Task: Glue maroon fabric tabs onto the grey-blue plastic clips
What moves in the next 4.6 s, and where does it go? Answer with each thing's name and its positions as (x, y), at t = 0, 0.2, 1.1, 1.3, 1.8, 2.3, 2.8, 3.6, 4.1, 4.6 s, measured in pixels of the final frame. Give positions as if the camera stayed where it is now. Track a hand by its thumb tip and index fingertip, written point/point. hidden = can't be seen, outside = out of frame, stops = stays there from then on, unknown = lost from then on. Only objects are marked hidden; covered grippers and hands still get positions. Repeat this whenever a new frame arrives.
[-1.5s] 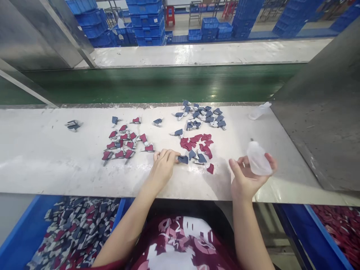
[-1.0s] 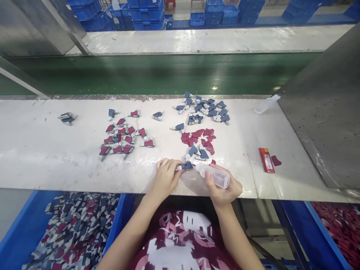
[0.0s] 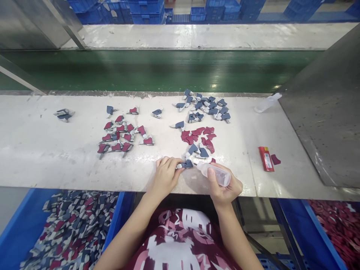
translucent glue bottle: (217, 175) (219, 177) (206, 173) (206, 173) (239, 166) (252, 147) stops
grey-blue plastic clip: (186, 164) (186, 164) (184, 165) (184, 165) (185, 166) (176, 164) (183, 168) (188, 160) (189, 163) (192, 162)
maroon fabric tab: hidden hidden hidden hidden hidden hidden (211, 146) (192, 162) (190, 163) (194, 161)
left hand: (182, 167)/(183, 164) (182, 168)/(183, 165) (183, 168)/(183, 165) (182, 168)/(183, 165) (180, 167)/(182, 164) (171, 165)/(172, 163) (177, 167)/(180, 164) (187, 164)/(188, 157) (191, 168)/(191, 161) (193, 168)/(192, 165)
right hand: (209, 169)/(211, 166) (212, 171)/(213, 168) (199, 170)/(202, 165) (200, 169)/(202, 164) (228, 161)/(237, 159) (245, 150)/(279, 149) (208, 146)/(211, 143) (196, 160)/(196, 158) (196, 162)/(196, 160) (198, 165)/(196, 161)

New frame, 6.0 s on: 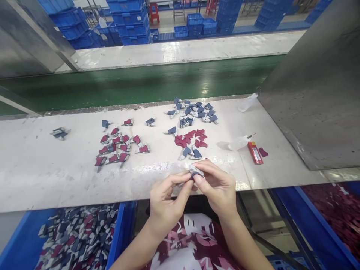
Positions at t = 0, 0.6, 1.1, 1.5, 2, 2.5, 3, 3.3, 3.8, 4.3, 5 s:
translucent glue bottle: (238, 143) (238, 143) (238, 143) (238, 143) (238, 143) (238, 143) (238, 143) (238, 143) (238, 143) (238, 143) (243, 155)
grey-blue plastic clip: (195, 173) (193, 170) (189, 173) (188, 170) (189, 174) (188, 174) (184, 174) (179, 176) (178, 168) (130, 123) (138, 144)
maroon fabric tab: hidden hidden (191, 173) (191, 169) (187, 171) (190, 170) (186, 174) (180, 173) (178, 166) (161, 156) (138, 143)
grey-blue plastic clip: hidden hidden (221, 86) (221, 86) (221, 86) (221, 86) (221, 86) (221, 86) (221, 86) (221, 86) (199, 87)
left hand: (190, 183)/(192, 178) (190, 182)/(192, 177) (192, 178)/(191, 172) (188, 173)/(189, 167) (187, 171)/(190, 177) (188, 172)/(190, 177) (185, 169)/(185, 172) (180, 170)/(176, 174) (177, 161)/(176, 163) (139, 125)/(135, 126) (201, 87)/(197, 85)
right hand: (195, 176)/(193, 167) (193, 174)/(190, 166) (192, 163)/(189, 164) (188, 178)/(192, 161) (188, 176)/(188, 170) (188, 175)/(194, 172) (185, 177)/(184, 176) (181, 178)/(179, 178) (179, 175)/(182, 172) (231, 150)/(234, 144) (228, 153)/(241, 148)

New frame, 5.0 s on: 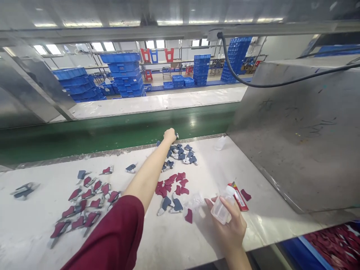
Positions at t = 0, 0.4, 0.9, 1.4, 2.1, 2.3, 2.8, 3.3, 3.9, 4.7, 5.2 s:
translucent glue bottle: (223, 206) (235, 214) (202, 259) (174, 240) (169, 237) (171, 237) (174, 240) (167, 236) (159, 239) (161, 238) (205, 213)
grey-blue plastic clip: (176, 136) (159, 182) (148, 228) stops
left hand: (181, 132)/(178, 130) (159, 174)/(165, 171) (148, 225)/(159, 221) (160, 233)/(158, 219) (162, 232)/(156, 221) stops
right hand: (210, 203)/(218, 200) (215, 204)/(233, 206) (191, 257)/(199, 231) (169, 236)/(172, 224) (168, 231)/(168, 223) (170, 230)/(170, 223) (174, 234)/(173, 228) (169, 227)/(169, 222) (163, 232)/(163, 226) (166, 231)/(165, 228) (205, 204)/(214, 202)

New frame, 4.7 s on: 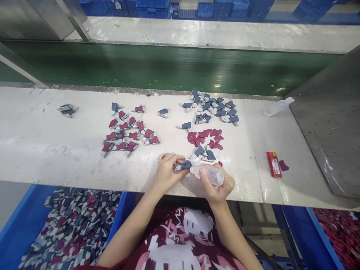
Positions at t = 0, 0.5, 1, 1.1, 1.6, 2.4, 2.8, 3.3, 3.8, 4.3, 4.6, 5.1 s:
translucent glue bottle: (209, 174) (257, 167) (259, 151) stops
grey-blue plastic clip: (183, 166) (184, 166) (180, 163) (177, 159) (173, 161) (189, 165) (192, 166) (197, 166) (201, 167) (209, 167) (209, 167) (210, 170)
maroon fabric tab: hidden hidden hidden hidden (199, 135) (192, 169) (193, 170) (195, 170) (201, 170) (208, 173) stops
left hand: (187, 170)/(185, 161) (188, 170)/(185, 161) (185, 167)/(182, 158) (182, 164)/(178, 156) (179, 165)/(174, 158) (187, 170)/(189, 163) (190, 173)/(192, 165) (195, 176)/(195, 165) (198, 172)/(199, 166) (203, 175)/(208, 169) (204, 175)/(207, 169) (204, 178)/(207, 172)
right hand: (202, 170)/(201, 168) (246, 160)/(254, 160) unknown

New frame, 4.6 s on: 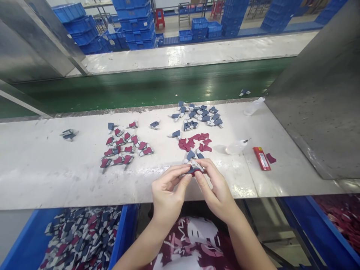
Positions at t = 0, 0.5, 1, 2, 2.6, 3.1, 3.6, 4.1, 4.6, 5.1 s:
grey-blue plastic clip: (194, 167) (195, 170) (195, 171) (191, 166) (188, 168) (193, 179) (192, 179) (188, 178) (155, 156) (149, 143)
maroon fabric tab: (195, 173) (194, 175) (193, 177) (190, 171) (189, 166) (193, 175) (194, 176) (189, 177) (158, 156) (151, 143)
left hand: (190, 175)/(192, 169) (190, 178)/(192, 171) (191, 179)/(193, 174) (188, 175)/(189, 166) (185, 172)/(187, 163) (189, 177)/(195, 173) (189, 177)/(192, 172) (189, 176)/(188, 171) (155, 154)/(157, 149) (151, 103)/(152, 100)
right hand: (197, 173)/(191, 163) (196, 173)/(191, 165) (197, 174)/(191, 169) (194, 168)/(189, 162) (193, 172)/(192, 157) (191, 180)/(189, 173) (190, 181)/(195, 169) (190, 180)/(188, 185) (193, 171)/(187, 166) (223, 153)/(226, 147)

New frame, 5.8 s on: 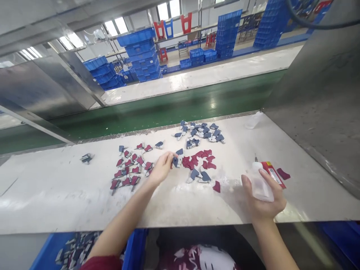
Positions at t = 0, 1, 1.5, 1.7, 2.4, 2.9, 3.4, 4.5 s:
translucent glue bottle: (260, 182) (241, 198) (237, 205) (222, 204) (216, 199) (222, 201) (223, 201) (211, 197)
grey-blue plastic clip: (174, 160) (169, 190) (173, 188) (178, 188) (180, 187) (171, 192) (167, 194) (167, 193)
left hand: (174, 152)/(178, 155) (179, 193)/(181, 190) (183, 193)/(184, 190) (187, 194)/(190, 189) (188, 195)/(191, 188) stops
right hand: (241, 178)/(258, 174) (229, 194)/(233, 182) (225, 200)/(228, 187) (213, 200)/(214, 191) (207, 194)/(207, 188) (215, 196)/(214, 193) (216, 196)/(215, 192) (205, 193)/(203, 188)

